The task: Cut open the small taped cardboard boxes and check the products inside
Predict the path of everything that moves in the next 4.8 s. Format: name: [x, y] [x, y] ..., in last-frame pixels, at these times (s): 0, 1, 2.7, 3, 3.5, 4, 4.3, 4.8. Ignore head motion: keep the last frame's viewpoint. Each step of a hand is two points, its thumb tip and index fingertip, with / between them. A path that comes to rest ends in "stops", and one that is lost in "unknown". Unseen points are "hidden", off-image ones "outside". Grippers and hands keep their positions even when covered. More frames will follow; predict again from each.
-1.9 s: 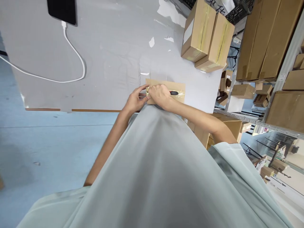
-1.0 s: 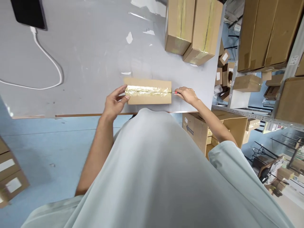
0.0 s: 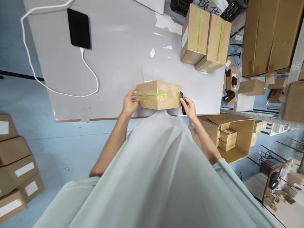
red and black utility knife: [182, 103] [162, 100] hidden [177, 107] [179, 98] [178, 98] [175, 96] hidden
left hand: [140, 100]/[137, 89] [144, 89]/[145, 85] [143, 87]/[144, 85] [163, 93]/[165, 89] [171, 99]/[173, 96] [172, 98]/[174, 96] stops
right hand: [180, 97]/[178, 97] [163, 102]/[163, 97] unknown

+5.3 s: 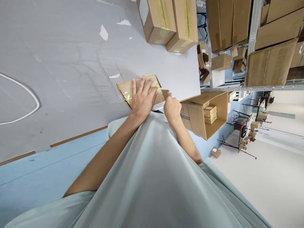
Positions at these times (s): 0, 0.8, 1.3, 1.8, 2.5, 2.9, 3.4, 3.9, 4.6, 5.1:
small taped cardboard box: [141, 92] [119, 100] [113, 101] [125, 92] [130, 92] [131, 93] [127, 97] [123, 97] [136, 98] [135, 94]
red and black utility knife: hidden [167, 89] [156, 90] hidden hidden hidden hidden hidden hidden hidden
green and pink product box: hidden [141, 93] [141, 93] [141, 93] [141, 93] [141, 93] [150, 90] [136, 92] [184, 86] [115, 113]
left hand: [159, 93]/[159, 91] [127, 106]/[109, 86] [97, 113]/[80, 102] [100, 99]/[99, 100] [127, 113]/[120, 97] [130, 111]/[125, 102] [137, 97]/[139, 88] [141, 96]/[146, 90] [158, 103]/[156, 96] [101, 125]/[64, 113]
right hand: [169, 99]/[168, 97] [166, 91]/[166, 88] [143, 88]/[140, 91] [156, 91]/[153, 91] [143, 93]/[131, 78] [155, 91]/[147, 76] [153, 99]/[149, 79] [154, 99]/[149, 79] [152, 99]/[149, 79] [147, 107]/[140, 76]

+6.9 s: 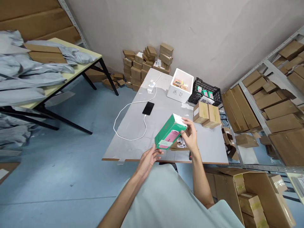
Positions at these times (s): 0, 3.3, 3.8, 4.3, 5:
green and pink product box: [171, 132] [182, 138] [176, 133] stops
left hand: [155, 143]/[160, 149] [151, 136]/[144, 149] [170, 146]/[165, 138] [170, 148]/[165, 138] [173, 147]/[166, 139]
right hand: [181, 129]/[182, 123] [192, 135]/[196, 129] [186, 130]/[189, 119] [179, 134]/[183, 124] [176, 137]/[182, 125]

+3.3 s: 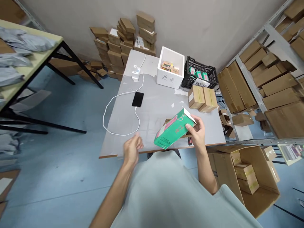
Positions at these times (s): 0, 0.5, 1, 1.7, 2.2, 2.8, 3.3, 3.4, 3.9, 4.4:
green and pink product box: [175, 129] [168, 124] [169, 124] [168, 124] [164, 122] [162, 126] [166, 124] [165, 125] [167, 126] [153, 143]
left hand: [139, 131]/[135, 145] [163, 139]/[157, 130] [163, 140]/[158, 130] [166, 140]/[158, 131] [166, 137]/[156, 130] [162, 140]/[155, 130] [159, 139]/[155, 130] [160, 140]/[154, 130] [161, 140]/[153, 131] [150, 122]/[155, 123]
right hand: [186, 124]/[189, 117] [178, 120]/[182, 107] [170, 125]/[175, 113] [168, 128]/[175, 114] [166, 129]/[173, 114] [163, 132]/[170, 115] [166, 128]/[173, 112] [164, 129]/[170, 113] [171, 119]/[175, 111] [148, 159]/[147, 153]

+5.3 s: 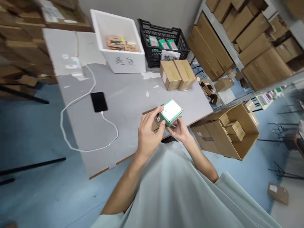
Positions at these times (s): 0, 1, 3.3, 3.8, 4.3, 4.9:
small taped cardboard box: [154, 120] [154, 120] [169, 109] [144, 188] hidden hidden
green and pink product box: [171, 112] [199, 95] [181, 40] hidden hidden hidden
left hand: [164, 121]/[162, 107] [204, 89]/[205, 87] [155, 129]/[147, 133] [147, 185]/[147, 187] outside unknown
right hand: [175, 114]/[172, 118] [205, 96]/[204, 98] unknown

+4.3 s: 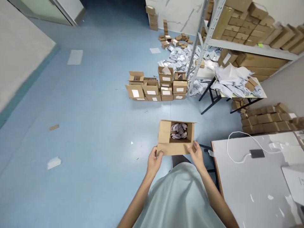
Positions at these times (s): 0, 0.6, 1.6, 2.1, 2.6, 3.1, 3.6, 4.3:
small taped cardboard box: [176, 136] [134, 77] [140, 62] [143, 74] [144, 76] [146, 71] [146, 71] hidden
left hand: [163, 150]/[161, 152] [127, 89]/[126, 94] [133, 68]/[133, 68] [139, 79]/[138, 80] unknown

